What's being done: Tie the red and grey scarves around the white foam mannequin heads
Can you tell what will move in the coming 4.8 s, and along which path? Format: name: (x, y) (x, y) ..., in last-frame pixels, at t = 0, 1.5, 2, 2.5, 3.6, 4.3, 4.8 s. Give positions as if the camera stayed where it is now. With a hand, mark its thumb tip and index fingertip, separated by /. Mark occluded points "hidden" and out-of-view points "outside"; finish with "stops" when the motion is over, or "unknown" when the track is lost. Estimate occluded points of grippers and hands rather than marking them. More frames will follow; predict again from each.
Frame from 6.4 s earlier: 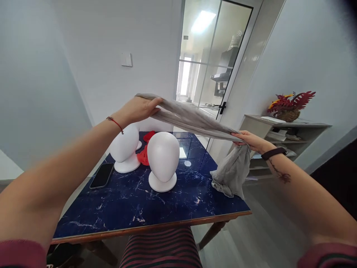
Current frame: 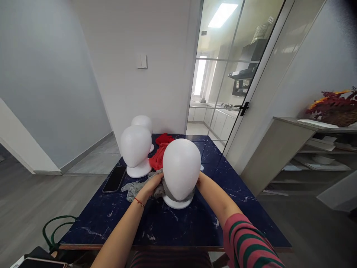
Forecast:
grey scarf: (159, 190) (166, 195) (171, 199) (176, 199) (176, 200) (178, 207) (176, 206)
left hand: (168, 172)/(171, 174) (169, 178)/(173, 174) (169, 178)/(172, 175) (158, 190)/(151, 188) (150, 190)/(151, 184) (175, 209)/(176, 203) (179, 207)/(180, 212)

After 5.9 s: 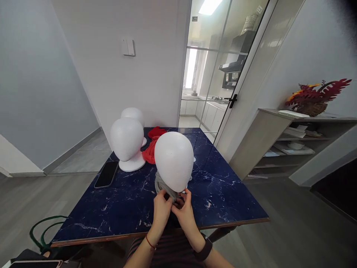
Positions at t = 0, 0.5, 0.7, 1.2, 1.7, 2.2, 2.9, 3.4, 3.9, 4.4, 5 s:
left hand: (172, 195)/(174, 194) (167, 194)/(170, 193) (169, 196)/(172, 195) (172, 204)/(173, 207) (167, 206)/(168, 201) (171, 200)/(170, 201) (163, 194)/(161, 193) (152, 185)/(154, 177) (151, 183)/(156, 177) (146, 187)/(149, 182) (155, 193)/(151, 181)
right hand: (171, 203)/(181, 189) (178, 196)/(183, 189) (179, 195)/(182, 190) (179, 194)/(181, 193) (184, 198)/(184, 196) (184, 196)/(181, 196) (191, 180)/(192, 179) (192, 178)/(192, 170) (190, 182)/(187, 176) (190, 182)/(189, 175) (182, 198)/(192, 175)

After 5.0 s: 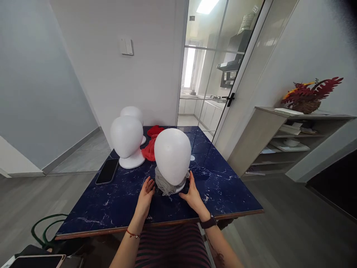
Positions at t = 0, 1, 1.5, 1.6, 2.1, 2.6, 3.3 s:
grey scarf: (168, 187) (173, 185) (193, 162) (196, 156) (199, 146) (197, 145) (196, 141)
white foam mannequin head: (172, 158) (177, 155) (201, 139) (203, 135) (202, 130) (201, 129) (201, 126)
left hand: (155, 188)/(151, 177) (164, 187)/(164, 173) (186, 166)/(186, 154) (190, 161)/(189, 149) (195, 151)/(194, 142) (187, 177)/(191, 161) (183, 188)/(190, 173)
right hand: (181, 192)/(191, 171) (175, 189)/(187, 171) unknown

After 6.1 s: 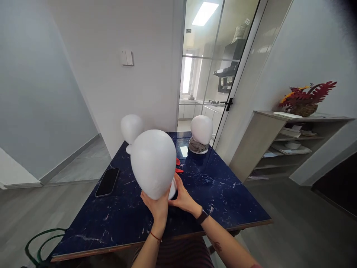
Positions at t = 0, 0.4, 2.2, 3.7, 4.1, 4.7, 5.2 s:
white foam mannequin head: (154, 165) (168, 167) stops
bright red scarf: (178, 165) (178, 165) (187, 149) (206, 162) (225, 190) (213, 206) (216, 227)
left hand: (169, 187)/(150, 180) (174, 190)/(156, 181) (168, 194)/(158, 177) (185, 224)/(192, 216) (194, 192)/(205, 196) (192, 222)/(195, 214) (199, 226)/(204, 207)
right hand: (166, 204)/(172, 173) (174, 204)/(175, 177) (192, 142)/(191, 143) (209, 152)/(207, 156) (232, 183)/(225, 174) (229, 168)/(223, 166) (214, 215)/(202, 189)

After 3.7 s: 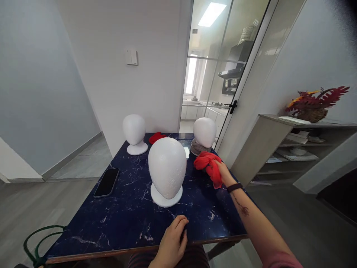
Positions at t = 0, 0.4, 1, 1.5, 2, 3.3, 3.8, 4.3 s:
bright red scarf: (209, 166) (230, 199) (216, 216) (220, 241) (231, 241) (230, 203) (247, 206) outside
left hand: (185, 232)/(193, 223) (196, 198)/(207, 203) (193, 231)/(196, 222) (200, 236)/(206, 216) (228, 221)/(217, 192) (167, 155)/(172, 151) (291, 174)/(292, 142) (224, 181)/(209, 171)
right hand: (212, 156)/(210, 160) (237, 191)/(229, 180) (233, 174)/(227, 172) (216, 225)/(205, 196) (223, 196)/(214, 190) (259, 211)/(239, 189) (254, 179)/(243, 166) (252, 260)/(236, 240)

